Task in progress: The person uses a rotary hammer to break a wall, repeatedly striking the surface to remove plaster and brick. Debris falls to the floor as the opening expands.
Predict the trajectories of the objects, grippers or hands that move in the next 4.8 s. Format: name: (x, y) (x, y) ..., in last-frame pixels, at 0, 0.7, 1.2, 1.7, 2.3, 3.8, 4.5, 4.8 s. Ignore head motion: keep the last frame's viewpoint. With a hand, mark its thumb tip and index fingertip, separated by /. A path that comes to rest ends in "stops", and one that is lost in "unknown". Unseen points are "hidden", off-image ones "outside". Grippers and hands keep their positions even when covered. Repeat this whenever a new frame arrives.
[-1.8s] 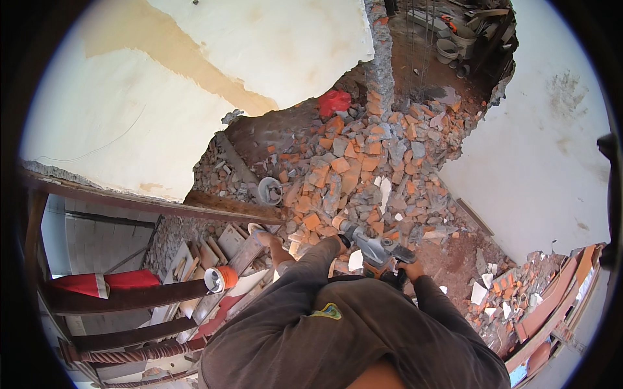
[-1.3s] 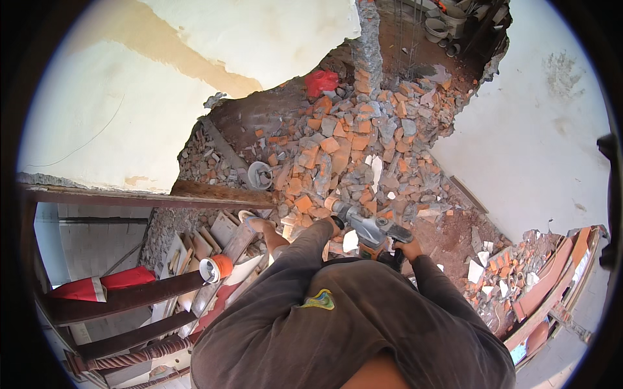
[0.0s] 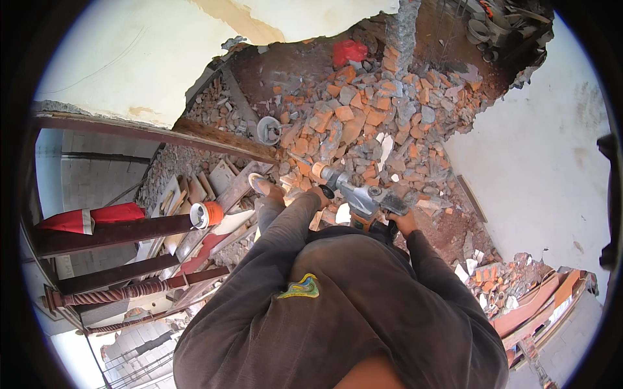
gray and orange rotary hammer: (359, 199) (392, 214) (383, 208) (377, 208) (372, 204) (386, 206) (378, 197) (375, 198)
left hand: (328, 206)/(321, 203) (358, 211)/(353, 210) (354, 205)/(347, 204) (347, 209)/(341, 208) (342, 205)/(335, 203) (355, 210)/(349, 207) (350, 209)/(345, 206) (348, 208)/(343, 205)
right hand: (387, 215)/(388, 207) (413, 236)/(414, 229) (403, 230)/(406, 226) (399, 227)/(400, 223) (397, 222)/(398, 217) (408, 225)/(409, 217) (401, 213)/(405, 209) (397, 213)/(400, 207)

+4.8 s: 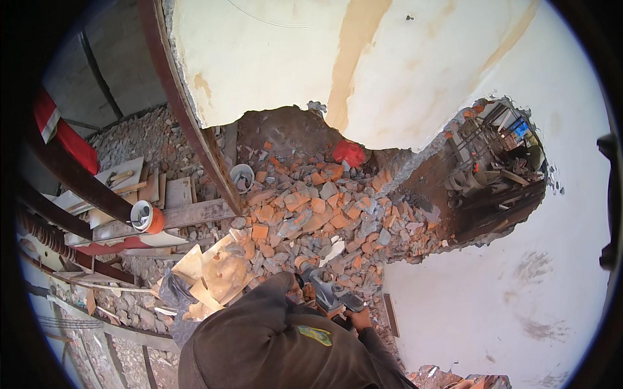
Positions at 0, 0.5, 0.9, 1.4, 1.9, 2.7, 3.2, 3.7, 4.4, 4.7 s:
gray and orange rotary hammer: (326, 293) (325, 291) (330, 298) (327, 296) (317, 289) (356, 241) (374, 250) (376, 246) (374, 223) (374, 207)
left hand: (296, 291)/(291, 286) (294, 288)/(290, 279) (304, 290)/(296, 283) (301, 290)/(295, 286) (292, 289)/(282, 287) (317, 229)/(317, 217) (337, 201)/(356, 202) (337, 208)/(347, 207) (334, 196)/(332, 196) (337, 184)/(337, 186)
right hand: (345, 311)/(347, 308) (340, 313)/(343, 308) (341, 320)/(346, 316) (340, 318)/(344, 314) (332, 309)/(334, 300) (370, 330)/(374, 299) (371, 343)/(364, 319) (362, 331)/(371, 307) (380, 290)/(389, 272) (392, 272)/(397, 255)

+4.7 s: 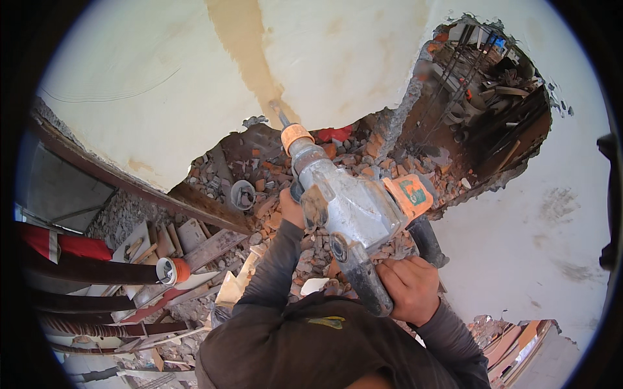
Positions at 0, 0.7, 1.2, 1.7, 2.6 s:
gray and orange rotary hammer: (350, 206) (358, 202) (370, 197) (365, 183) (363, 184)
right hand: (378, 285)/(378, 267) (383, 286)/(388, 264) (384, 283)/(399, 255) (395, 275)/(406, 250) (387, 271)/(395, 250)

